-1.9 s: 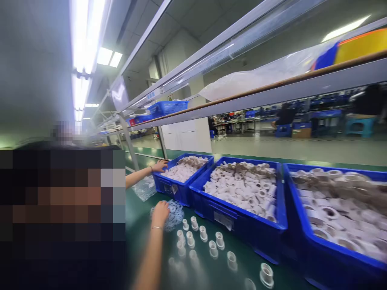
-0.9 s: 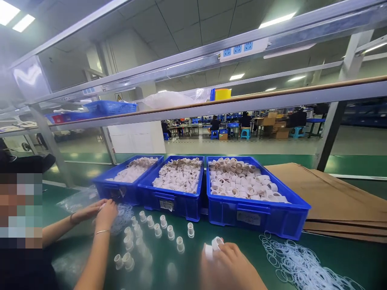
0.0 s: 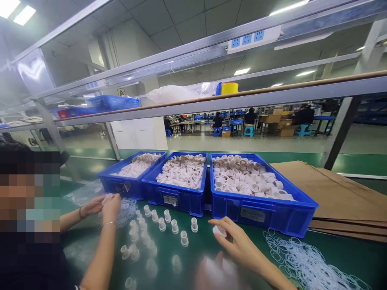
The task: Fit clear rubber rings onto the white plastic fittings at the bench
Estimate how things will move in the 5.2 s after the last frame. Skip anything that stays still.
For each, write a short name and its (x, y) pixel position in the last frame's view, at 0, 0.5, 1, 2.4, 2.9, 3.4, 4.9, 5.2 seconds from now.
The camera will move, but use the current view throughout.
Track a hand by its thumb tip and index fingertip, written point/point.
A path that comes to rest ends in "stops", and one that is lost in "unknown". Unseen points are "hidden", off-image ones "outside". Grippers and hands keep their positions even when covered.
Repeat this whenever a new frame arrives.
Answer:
white plastic fitting: (194, 225) (194, 223) (218, 235) (239, 243) stops
white plastic fitting: (184, 238) (184, 238) (184, 238) (189, 237) (219, 239) stops
left hand: (124, 198)/(127, 205) (111, 193)/(114, 196) (110, 193)/(112, 198) (137, 210)/(132, 203) (124, 209)/(118, 207) (128, 205)/(122, 209) (120, 192)/(118, 197) (113, 196)/(111, 195)
right hand: (216, 233)/(211, 228) (194, 225)/(196, 221) (216, 239)/(216, 233) (192, 245)/(192, 241) outside unknown

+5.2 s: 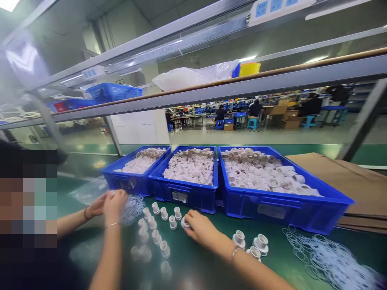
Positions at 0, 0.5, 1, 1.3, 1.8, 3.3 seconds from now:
white plastic fitting: (186, 223) (227, 249) stops
white plastic fitting: (178, 213) (178, 213) (178, 213) (178, 213) (197, 219) (216, 230)
right hand: (187, 227)/(186, 224) (225, 252)/(228, 248) outside/(210, 276) (182, 217)/(179, 208) (198, 224)/(198, 221) unknown

